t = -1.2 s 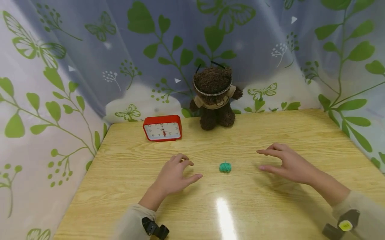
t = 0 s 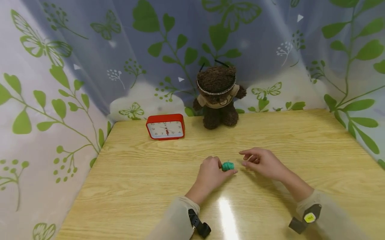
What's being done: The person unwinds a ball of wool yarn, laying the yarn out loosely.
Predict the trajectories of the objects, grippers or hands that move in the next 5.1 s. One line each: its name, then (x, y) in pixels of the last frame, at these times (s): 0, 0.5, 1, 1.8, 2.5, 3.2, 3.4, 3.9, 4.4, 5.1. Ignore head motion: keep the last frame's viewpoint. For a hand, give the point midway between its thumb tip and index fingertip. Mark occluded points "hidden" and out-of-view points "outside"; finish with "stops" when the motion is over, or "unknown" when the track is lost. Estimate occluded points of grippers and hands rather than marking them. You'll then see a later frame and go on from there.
small ball of green yarn: (228, 166) (228, 166) (227, 159) (228, 162) (225, 162) (220, 165) (219, 164) (216, 161) stops
left hand: (227, 168) (228, 165) (228, 158) (230, 160) (227, 160) (228, 163) (226, 162) (224, 159) stops
right hand: (239, 156) (234, 159) (231, 157) (230, 159) (237, 154) (247, 145) (251, 145) (266, 145) (275, 151) (283, 152)

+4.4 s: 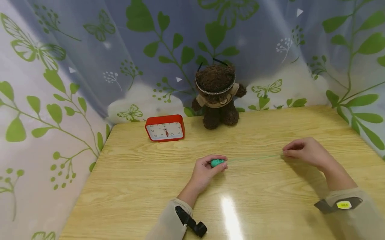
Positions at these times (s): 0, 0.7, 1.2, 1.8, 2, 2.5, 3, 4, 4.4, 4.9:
right hand: (277, 150) (285, 151) (268, 144) (245, 152) (238, 156) (229, 164) (231, 166) (250, 152) (255, 151) (263, 148)

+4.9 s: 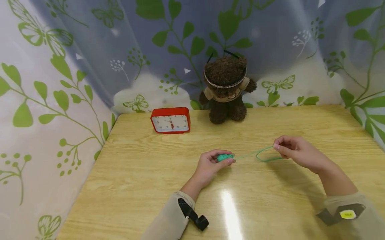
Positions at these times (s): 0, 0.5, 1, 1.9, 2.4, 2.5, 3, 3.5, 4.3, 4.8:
right hand: (271, 147) (284, 140) (294, 137) (303, 139) (297, 148) (296, 148) (292, 138) (269, 139) (239, 156) (241, 160)

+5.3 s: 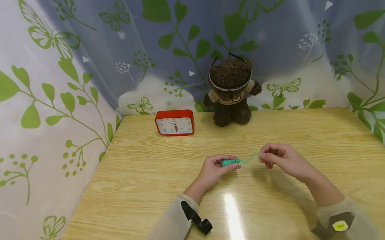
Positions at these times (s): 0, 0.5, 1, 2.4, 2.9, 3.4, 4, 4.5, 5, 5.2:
right hand: (258, 155) (276, 148) (290, 143) (306, 148) (301, 142) (279, 142) (245, 160) (242, 167) (256, 153) (265, 147)

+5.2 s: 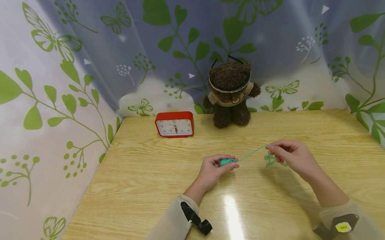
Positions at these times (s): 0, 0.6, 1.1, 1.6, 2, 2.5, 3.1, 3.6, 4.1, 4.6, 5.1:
right hand: (264, 148) (289, 134) (307, 128) (318, 129) (309, 136) (304, 138) (277, 143) (249, 160) (246, 168) (254, 160) (264, 153)

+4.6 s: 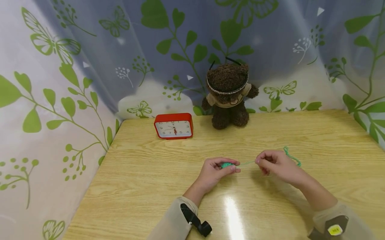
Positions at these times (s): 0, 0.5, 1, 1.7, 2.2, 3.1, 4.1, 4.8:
small ball of green yarn: (227, 165) (227, 165) (227, 163) (226, 162) (226, 160) (227, 161) (228, 160) (226, 158)
left hand: (234, 162) (234, 161) (233, 161) (232, 159) (230, 156) stops
right hand: (253, 161) (263, 153) (266, 153) (272, 143) (276, 144) (291, 135) (307, 131) (323, 126)

